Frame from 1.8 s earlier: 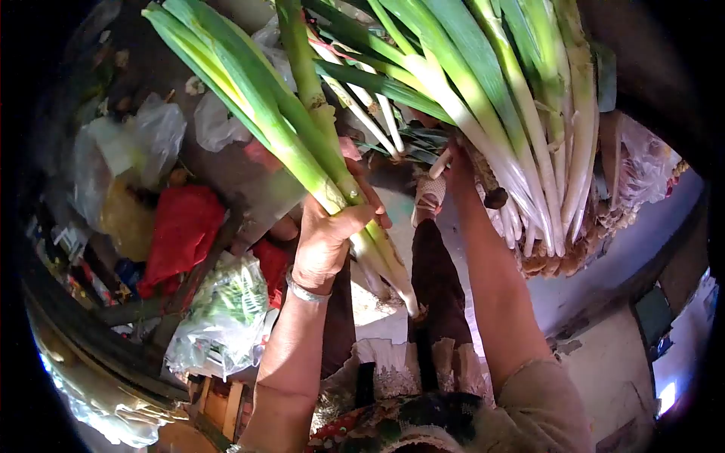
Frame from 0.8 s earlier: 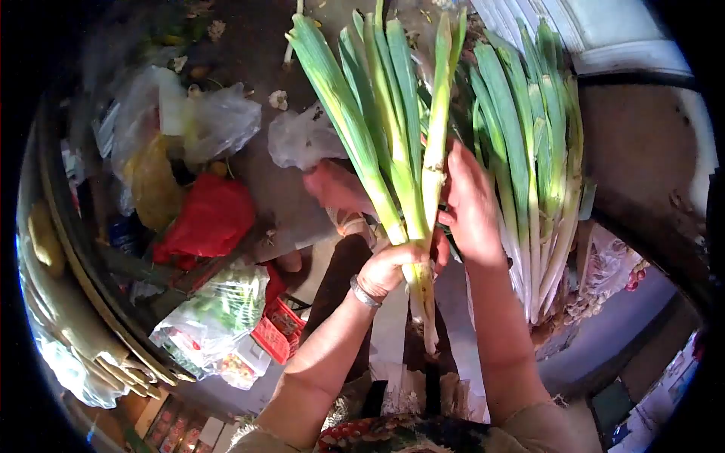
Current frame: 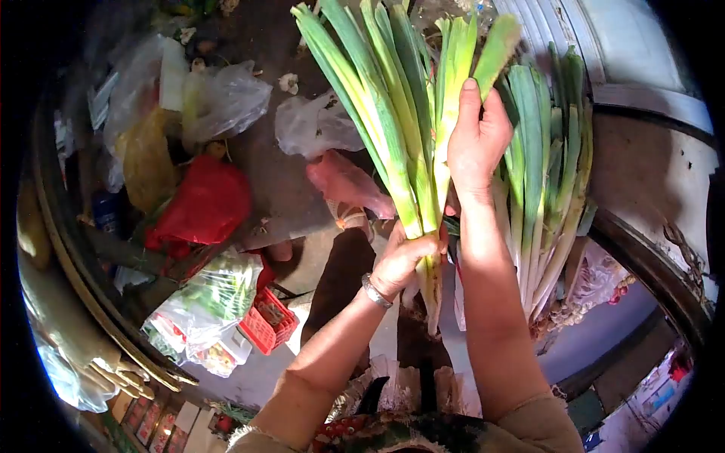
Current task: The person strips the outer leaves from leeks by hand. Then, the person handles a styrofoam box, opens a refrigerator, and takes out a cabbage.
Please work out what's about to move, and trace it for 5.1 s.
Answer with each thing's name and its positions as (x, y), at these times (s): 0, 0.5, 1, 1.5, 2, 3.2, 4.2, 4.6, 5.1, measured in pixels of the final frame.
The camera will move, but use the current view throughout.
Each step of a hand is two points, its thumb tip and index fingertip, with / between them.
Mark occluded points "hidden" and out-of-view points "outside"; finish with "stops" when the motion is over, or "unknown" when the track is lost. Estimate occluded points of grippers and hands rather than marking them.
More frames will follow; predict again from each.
bunch of thick leafy leeks: (417, 176) (387, 186) (404, 179) (527, 230) (582, 210) hidden hidden hidden hidden
bunch of three slim leeks: (415, 149) (415, 149) (415, 149) (415, 149) (415, 149) (415, 149) (415, 160) (418, 166) (431, 218)
left hand: (441, 243)/(450, 211) (412, 225)/(428, 201) (431, 232)/(433, 208) (491, 275)/(488, 207) (497, 263)/(502, 225) (451, 227)/(455, 207) (435, 244)/(438, 227) (401, 209)/(403, 197) (453, 254)/(460, 231)
right hand: (465, 86)/(461, 90) (478, 156)/(465, 177) (446, 236)/(461, 206) (503, 314)/(513, 284) (570, 257)/(582, 251) (440, 280)/(444, 261) (409, 214)/(429, 212) (425, 223)/(419, 219) (428, 341)/(422, 326)

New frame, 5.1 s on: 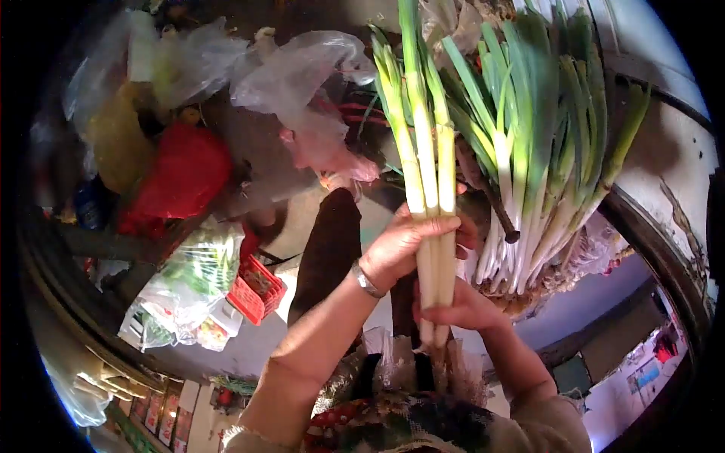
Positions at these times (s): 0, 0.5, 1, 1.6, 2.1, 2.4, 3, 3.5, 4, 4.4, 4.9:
bunch of three slim leeks: (429, 176) (433, 177) (399, 157) (416, 165) (414, 164) (418, 163) (417, 163) (395, 149) (406, 141) (398, 141) (403, 147)
left hand: (456, 219)/(462, 191) (459, 226)/(464, 197) (433, 199)/(436, 180) (429, 196)/(445, 191) (437, 202)/(428, 184) (438, 199)/(430, 183) (438, 193)/(433, 179) (421, 179)/(413, 158) (424, 187)/(415, 161) (426, 186)/(406, 161) (436, 182)/(429, 154)
right hand: (426, 315)/(418, 298) (462, 138)/(468, 124) (503, 192)/(503, 186) (526, 132)/(536, 110) (446, 120)/(453, 115) (449, 125)/(452, 127) (477, 155)/(468, 157) (497, 256)/(501, 251) (412, 147)/(421, 137) (405, 145)/(412, 142) (457, 144)/(444, 147)

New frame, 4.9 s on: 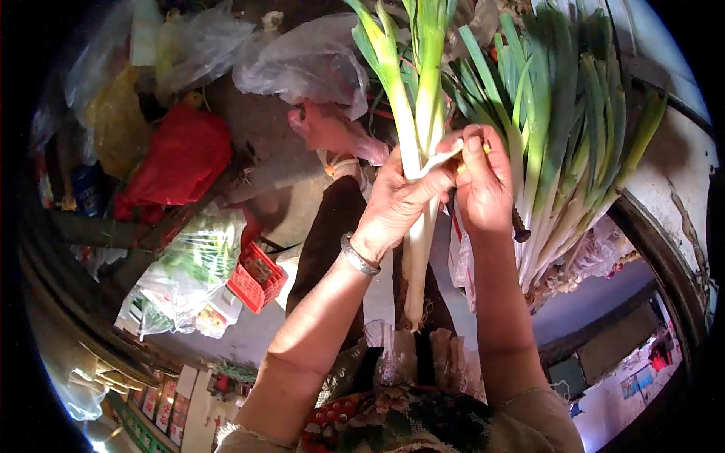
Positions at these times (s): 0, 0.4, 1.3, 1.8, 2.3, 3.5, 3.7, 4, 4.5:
bunch of three slim leeks: (419, 136) (414, 126) (461, 127) (453, 119) (451, 114) (425, 126) (423, 130) stops
handful of green leek leaves: hidden hidden hidden hidden hidden (490, 45) (539, 9) (536, 3) (514, 71)
left hand: (452, 175)/(444, 145) (439, 165)/(432, 144) (454, 188)/(466, 194) (445, 185)/(462, 189) (449, 181)/(461, 185) (446, 161)/(442, 161) (442, 163)/(437, 161) (447, 169)/(440, 161) (439, 163)/(435, 151)
right hand: (475, 136)/(461, 138) (449, 265)/(451, 261) (486, 28)/(453, 15) (486, 18)/(458, 20) (489, 37)/(462, 26) (491, 67)/(487, 78) (500, 1)/(523, 19) (509, 2)/(527, 2) (479, 83)/(481, 62)

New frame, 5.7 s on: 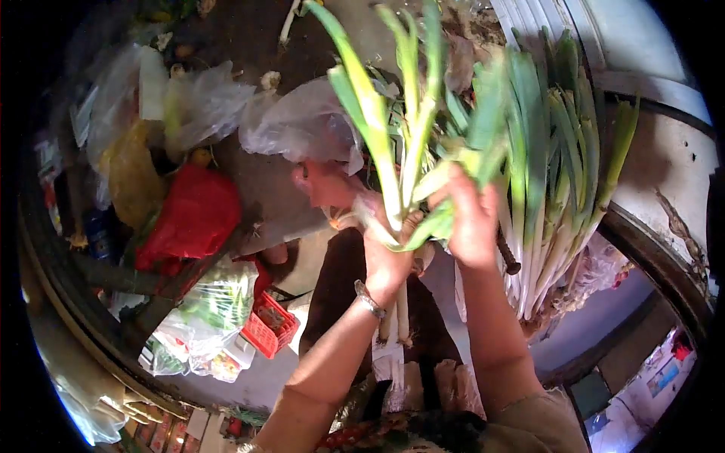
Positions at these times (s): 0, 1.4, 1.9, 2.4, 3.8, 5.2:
bunch of three slim leeks: (400, 193) (569, 203) hidden hidden hidden hidden
single leek: (291, 16) (291, 16) (291, 16) (291, 16) (354, 106) (434, 249)
handful of green leek leaves: (481, 130) (402, 150) stops
left hand: (417, 214)/(406, 208) (499, 279)/(502, 251) (422, 205)/(429, 197) (404, 184)/(407, 175) (371, 165)/(380, 166) (410, 226)/(431, 245)
right hand: (455, 166)/(447, 164) (547, 235)/(584, 218) (439, 149)/(445, 114) (305, 68)/(303, 48) (420, 232)/(411, 217) (447, 154)/(447, 166)

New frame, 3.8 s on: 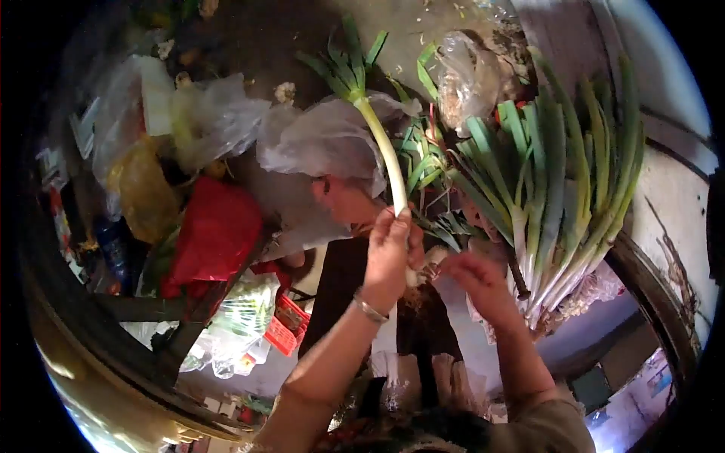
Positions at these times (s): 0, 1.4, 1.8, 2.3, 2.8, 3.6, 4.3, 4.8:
single leek: (391, 164) (459, 303) (465, 308) (437, 291) (453, 285) (473, 276) (573, 324) hidden
left hand: (402, 211)/(410, 210) (437, 272)/(455, 286) (444, 273)/(459, 300) (418, 260)/(438, 281) unknown
right hand: (446, 276)/(437, 260) (475, 201)/(475, 214) (514, 180)/(440, 167) (411, 157)/(418, 158) unknown

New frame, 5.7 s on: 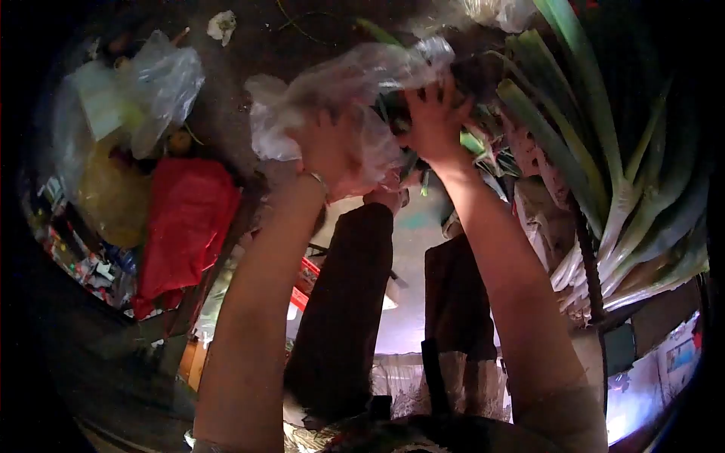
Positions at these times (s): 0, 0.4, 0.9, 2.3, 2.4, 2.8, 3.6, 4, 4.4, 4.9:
clear plastic bag: (346, 102) (453, 170) (515, 216) (498, 278) (499, 294) (476, 343) hidden hidden hidden hidden
pink plastic bag: (362, 176) (362, 176) (362, 176) (440, 239) (405, 264) (154, 137) (131, 177) (155, 163) stops
small white crumpled wad: hidden (327, 98) (327, 98) (347, 294) (263, 382) (47, 294) hidden hidden hidden hidden
left hand: (353, 159)/(347, 110) (446, 183)/(453, 172) (508, 250)/(518, 215) (370, 318)/(318, 282) (320, 390)/(238, 369) (66, 350)/(55, 264) (99, 214)/(96, 210) (83, 112)/(80, 129) (103, 111)/(96, 120) (107, 121)/(108, 128)
right hand: (395, 134)/(407, 81) (477, 175)/(475, 160) (541, 207)/(551, 193) (494, 331)/(497, 314) (498, 344)/(500, 325) (548, 362)/(551, 337) unknown

